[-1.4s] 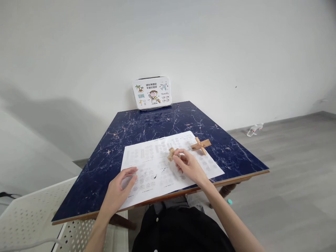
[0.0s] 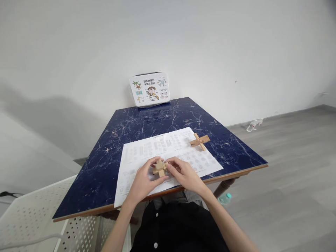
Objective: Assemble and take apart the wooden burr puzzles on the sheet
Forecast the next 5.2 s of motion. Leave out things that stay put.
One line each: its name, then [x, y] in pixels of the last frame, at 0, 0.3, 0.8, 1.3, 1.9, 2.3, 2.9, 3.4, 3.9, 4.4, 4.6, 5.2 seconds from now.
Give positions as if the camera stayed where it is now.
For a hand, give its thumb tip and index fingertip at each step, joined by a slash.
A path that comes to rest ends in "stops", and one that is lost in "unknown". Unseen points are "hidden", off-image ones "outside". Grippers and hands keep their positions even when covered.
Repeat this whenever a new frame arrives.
small pale wooden burr puzzle: [160, 169] [159, 168] [160, 168] [161, 168] [160, 169] [156, 167] [153, 164] [156, 171] [155, 171] [154, 172] [155, 175] [155, 170]
left hand: [167, 176]/[161, 159] [167, 175]/[162, 160] [167, 174]/[163, 160] [166, 176]/[163, 160] [166, 176]/[164, 160] [157, 178]/[158, 157] [155, 170]/[155, 157] [159, 176]/[163, 162] [159, 176]/[162, 162] [153, 175]/[161, 164] [154, 176]/[162, 166] [144, 164]/[161, 166]
right hand: [167, 164]/[164, 165] [167, 164]/[164, 165] [166, 166]/[163, 165] [169, 166]/[166, 166] [168, 167]/[165, 166] [163, 172]/[162, 168] [161, 171]/[160, 167] [163, 168]/[161, 168] [162, 168]/[161, 170] [161, 171]/[155, 168] [161, 173]/[155, 169] [161, 170]/[160, 171]

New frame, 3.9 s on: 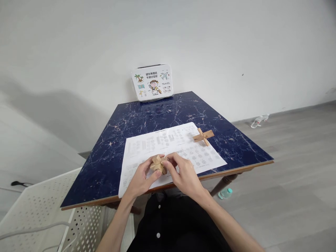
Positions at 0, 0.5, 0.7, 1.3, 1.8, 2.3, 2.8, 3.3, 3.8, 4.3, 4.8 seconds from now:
small pale wooden burr puzzle: [158, 165] [157, 166] [158, 168] [157, 163] [154, 163] [153, 156] [155, 158] [172, 153] [165, 156] [166, 150] [131, 139]
left hand: [162, 170]/[164, 156] [155, 169]/[163, 158] [156, 169]/[164, 160] [147, 158]/[163, 160] [150, 156]/[156, 160] [150, 154]/[154, 158] [150, 157]/[158, 152] [159, 153]/[155, 147] [168, 168]/[161, 149] [173, 157]/[169, 147] [138, 139]/[131, 135]
right hand: [165, 162]/[164, 164] [163, 165]/[158, 162] [163, 166]/[157, 162] [164, 164]/[163, 165] [166, 162]/[163, 163] [176, 154]/[176, 152] [164, 160]/[165, 161] [183, 152]/[185, 152] [174, 158]/[172, 156] [176, 158]/[174, 153] [176, 159]/[174, 153]

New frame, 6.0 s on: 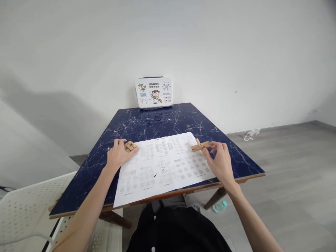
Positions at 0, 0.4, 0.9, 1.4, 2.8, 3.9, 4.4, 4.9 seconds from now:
brown wooden cross puzzle: [200, 146] [197, 145] [180, 155] [179, 156] [178, 153] [177, 151] [178, 154] [179, 151]
left hand: [138, 147]/[127, 141] [136, 141]/[133, 141] [179, 167]/[179, 142] [181, 168]/[183, 149] [185, 166]/[183, 144] [183, 165]/[178, 141] [182, 166]/[179, 142] [180, 160]/[178, 139]
right hand: [206, 149]/[209, 146] [201, 151]/[202, 153] [186, 159]/[187, 164] [187, 160]/[187, 165] [186, 152]/[185, 155] [194, 156]/[196, 159] [186, 154]/[183, 155] [187, 150]/[186, 151]

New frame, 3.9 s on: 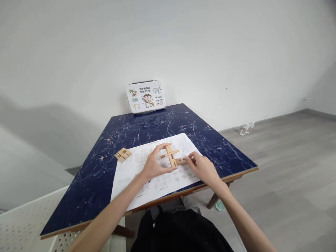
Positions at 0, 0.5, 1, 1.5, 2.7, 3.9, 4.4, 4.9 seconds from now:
brown wooden cross puzzle: [171, 155] [171, 158] [172, 155] [166, 150] [187, 161] [144, 151] [145, 147] [145, 149]
left hand: [176, 168]/[169, 145] [175, 171]/[170, 146] [172, 165]/[169, 143] [168, 149]/[167, 154] [190, 168]/[188, 167] [163, 149]/[162, 144] [151, 144]/[143, 141] [147, 156]/[138, 144]
right hand: [187, 158]/[190, 161] [178, 158]/[176, 158] [180, 153]/[179, 154] [171, 153]/[171, 156] [187, 153]/[184, 155] [194, 151]/[191, 150] stops

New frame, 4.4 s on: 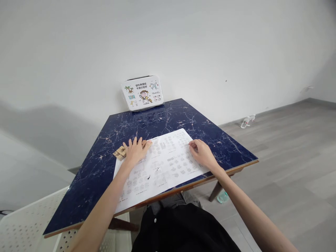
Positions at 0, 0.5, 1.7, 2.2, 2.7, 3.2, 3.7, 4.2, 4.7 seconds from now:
brown wooden cross puzzle: [143, 144] [143, 147] [135, 147] [135, 149] [134, 152] stops
left hand: [149, 142]/[141, 139] [145, 153]/[136, 142] [145, 149]/[142, 142] [151, 152]/[142, 142] [141, 176]/[139, 161] [137, 181]/[135, 167] [137, 178]/[135, 165] [134, 178]/[133, 166] [130, 177]/[131, 169]
right hand: [191, 147]/[189, 146] [191, 147]/[189, 147] [191, 148]/[189, 148] [191, 149]/[189, 148] [191, 149]/[190, 149] [190, 151]/[190, 150] [190, 151]/[189, 150] [189, 150]/[189, 150] [183, 156]/[183, 155]

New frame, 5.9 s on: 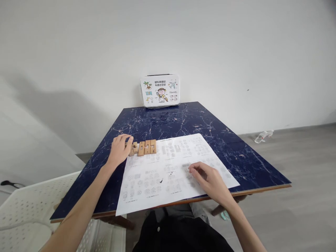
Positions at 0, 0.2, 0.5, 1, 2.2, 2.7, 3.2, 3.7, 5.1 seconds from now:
small pale wooden burr puzzle: [133, 148] [133, 148] [134, 147] [135, 146] [175, 172] [172, 173] [172, 173] [170, 175] [168, 172]
left hand: [133, 138]/[133, 138] [127, 135]/[135, 137] [139, 143]/[139, 142] [140, 142]/[138, 144] [186, 172]/[179, 168] [176, 185]/[168, 162] [168, 187]/[164, 168] [166, 185]/[163, 165] [163, 182]/[162, 162]
right hand: [192, 169]/[190, 172] [192, 169]/[189, 172] [193, 169]/[190, 172] [193, 169]/[190, 172] [193, 168]/[190, 170] [193, 168]/[191, 171] [193, 169]/[190, 172] [178, 182]/[175, 168] [174, 172]/[168, 164]

